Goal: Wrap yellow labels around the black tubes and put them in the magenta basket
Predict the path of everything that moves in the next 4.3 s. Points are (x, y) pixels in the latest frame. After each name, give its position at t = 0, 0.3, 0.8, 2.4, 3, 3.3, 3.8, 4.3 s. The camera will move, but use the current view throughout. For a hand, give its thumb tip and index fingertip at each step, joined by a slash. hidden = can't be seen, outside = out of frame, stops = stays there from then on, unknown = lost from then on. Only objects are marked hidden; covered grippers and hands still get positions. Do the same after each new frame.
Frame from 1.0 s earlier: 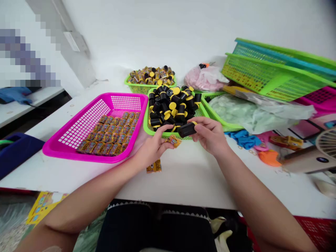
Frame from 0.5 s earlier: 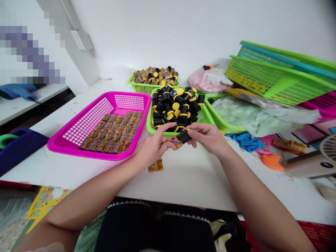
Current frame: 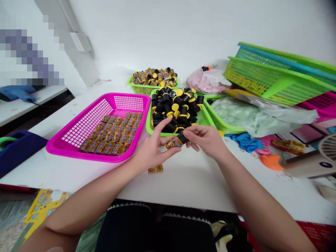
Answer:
black tube with yellow cap: (182, 139) (174, 142) (175, 145) hidden hidden hidden hidden hidden
black tube with yellow cap: hidden hidden hidden (195, 115) (195, 121) (195, 122) (196, 128) (188, 142)
yellow printed label sleeve: hidden hidden hidden hidden (154, 190) (154, 161) (176, 142) (178, 148)
stack of flat yellow labels: (155, 169) (155, 169) (155, 169) (155, 169) (156, 197) (154, 166) (160, 164) (160, 164)
left hand: (178, 150)/(169, 120) (179, 149)/(164, 115) (180, 154)/(157, 109) (132, 104)/(129, 102) (150, 214)/(162, 195) (148, 176)/(158, 169) (185, 144)/(180, 143) (177, 148)/(181, 138)
right hand: (182, 133)/(182, 137) (174, 147)/(175, 140) (184, 144)/(179, 146) (193, 118)/(192, 110) (193, 125)/(198, 116) (192, 126)/(200, 114) (196, 133)/(198, 123) (191, 145)/(185, 136)

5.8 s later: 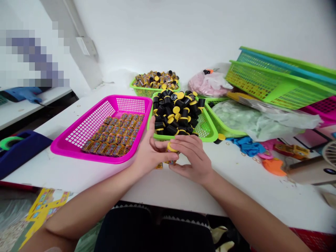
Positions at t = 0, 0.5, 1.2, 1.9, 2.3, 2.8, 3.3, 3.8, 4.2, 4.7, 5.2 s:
black tube with yellow cap: (172, 149) (168, 150) (171, 151) (171, 152) (166, 147) (167, 151) (165, 151) (124, 120) hidden hidden hidden
yellow printed label sleeve: (170, 155) (166, 154) (168, 154) (169, 153) (164, 148) (165, 154) (163, 154) (122, 120) hidden hidden hidden
stack of flat yellow labels: (159, 166) (159, 166) (159, 166) (159, 166) (159, 166) (159, 166) (159, 166) (159, 166) (159, 166) (159, 166) (155, 193)
left hand: (180, 157)/(151, 119) (185, 159)/(179, 135) (182, 161)/(173, 130) (172, 157)/(171, 129) (172, 152)/(162, 122) (181, 160)/(174, 129) (179, 159)/(170, 127) (133, 123)/(128, 125) (123, 108)/(120, 107) (132, 109)/(133, 101) (152, 216)/(160, 198)
right hand: (171, 159)/(169, 144) (167, 161)/(167, 147) (166, 160)/(170, 149) (170, 158)/(171, 151) (167, 158)/(166, 145) (168, 162)/(165, 149) (165, 164)/(161, 153) (184, 128)/(184, 126) (178, 134)/(179, 132) (195, 124)/(196, 114) (194, 128)/(197, 121)

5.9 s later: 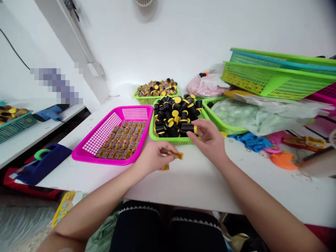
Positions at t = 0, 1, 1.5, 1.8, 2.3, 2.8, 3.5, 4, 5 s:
black tube with yellow cap: (188, 128) (182, 146) (174, 141) (171, 149) (165, 151) (156, 160) hidden hidden hidden
yellow printed label sleeve: (176, 154) (175, 150) (170, 144) (170, 152) (163, 153) (152, 163) hidden hidden hidden
black tube with yellow cap: hidden hidden hidden hidden hidden hidden (174, 125) (197, 126) (192, 134)
left hand: (177, 157)/(176, 152) (182, 156)/(181, 146) (177, 148)/(163, 128) (179, 155)/(168, 131) (176, 154)/(165, 129) (164, 164)/(158, 144) (124, 118)/(120, 115) (128, 115)/(129, 110) (162, 172)/(170, 169)
right hand: (190, 133)/(192, 124) (182, 151)/(185, 144) (180, 147)/(179, 137) (171, 158)/(167, 143) (166, 161)/(159, 150) (167, 171)/(162, 159) (173, 128)/(171, 123) (194, 131)/(192, 120) (191, 136)/(189, 128)

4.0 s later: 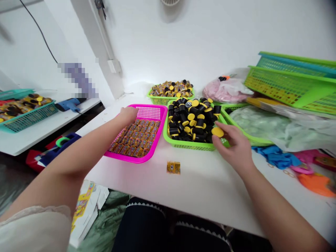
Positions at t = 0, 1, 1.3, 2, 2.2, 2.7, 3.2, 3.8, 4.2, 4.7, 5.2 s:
black tube with yellow cap: (217, 132) (211, 140) (215, 138) (199, 149) (196, 148) (194, 151) (192, 148) (182, 151) (182, 152) (157, 107) hidden
yellow printed label sleeve: hidden (175, 168) (187, 155) (191, 154) (186, 154) (186, 154) (184, 150) (180, 154) (179, 156) hidden hidden
stack of flat yellow labels: (173, 167) (175, 172) (180, 170) stops
left hand: (143, 113)/(144, 108) (173, 175)/(182, 173) (196, 160)/(196, 157) (189, 154)/(178, 125) (195, 157)/(175, 125) (193, 161)/(180, 127) (196, 155)/(170, 122) (194, 160)/(174, 127) (188, 158)/(188, 138) (160, 110)/(158, 109) (165, 109)/(164, 109)
right hand: (213, 137)/(213, 125) (210, 142)/(208, 133) (218, 136)/(215, 129) (201, 145)/(198, 142) (197, 150)/(195, 142) (194, 158)/(193, 145) (192, 155)/(194, 143) (181, 163)/(182, 149) (182, 163)/(183, 149) (195, 138)/(189, 136) (199, 135)/(197, 134)

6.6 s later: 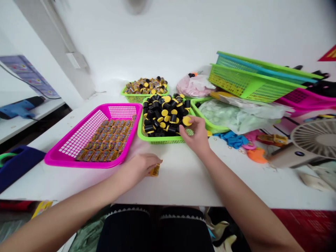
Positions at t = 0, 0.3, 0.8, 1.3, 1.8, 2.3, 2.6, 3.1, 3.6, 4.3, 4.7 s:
black tube with yellow cap: (186, 122) (186, 123) (174, 140) (163, 143) (153, 139) (150, 148) (151, 147) (117, 111) hidden hidden hidden
yellow printed label sleeve: (156, 165) (168, 147) (166, 144) (156, 145) (149, 141) (149, 151) (149, 150) (113, 112) hidden hidden hidden
stack of flat yellow labels: (153, 171) (151, 169) (151, 169) (151, 169) (151, 169) (151, 169) (151, 169) (151, 169) (151, 169) (153, 176) (152, 192)
left hand: (158, 163)/(164, 167) (168, 147)/(172, 144) (163, 144)/(166, 137) (165, 151)/(156, 129) (161, 143)/(145, 130) (160, 151)/(148, 135) (163, 156)/(153, 135) (124, 116)/(122, 114) (136, 111)/(134, 109) (153, 208)/(158, 188) (144, 191)/(156, 181)
right hand: (180, 127)/(187, 120) (182, 125)/(185, 117) (170, 137)/(172, 134) (164, 149)/(163, 138) (155, 155)/(155, 135) (152, 159)/(144, 150) (154, 161)/(147, 150) (170, 131)/(166, 134) (168, 128)/(164, 127) (173, 130)/(167, 124) (173, 130)/(167, 124)

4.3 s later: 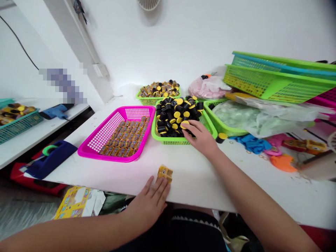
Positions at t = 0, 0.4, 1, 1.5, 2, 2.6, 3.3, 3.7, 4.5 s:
black tube with yellow cap: (185, 126) (185, 126) (190, 130) (183, 136) (175, 140) (169, 137) (166, 145) (164, 151) (139, 111)
yellow printed label sleeve: (165, 172) (163, 173) (178, 139) (177, 143) (170, 144) (166, 141) (165, 148) (161, 153) hidden
stack of flat yellow labels: (165, 175) (165, 189) stops
left hand: (165, 205)/(170, 187) (158, 187)/(169, 180) (174, 140)/(175, 130) (177, 146)/(179, 137) (178, 148)/(166, 127) (176, 143)/(156, 122) (175, 150)/(166, 129) (176, 162)/(178, 133) (140, 117)/(139, 115)
right hand: (185, 131)/(180, 126) (185, 131)/(180, 126) (194, 128)/(189, 122) (184, 136)/(179, 128) (179, 142)/(175, 132) (175, 147)/(174, 133) (167, 154)/(164, 143) (166, 163)/(161, 154) (177, 131)/(181, 135)

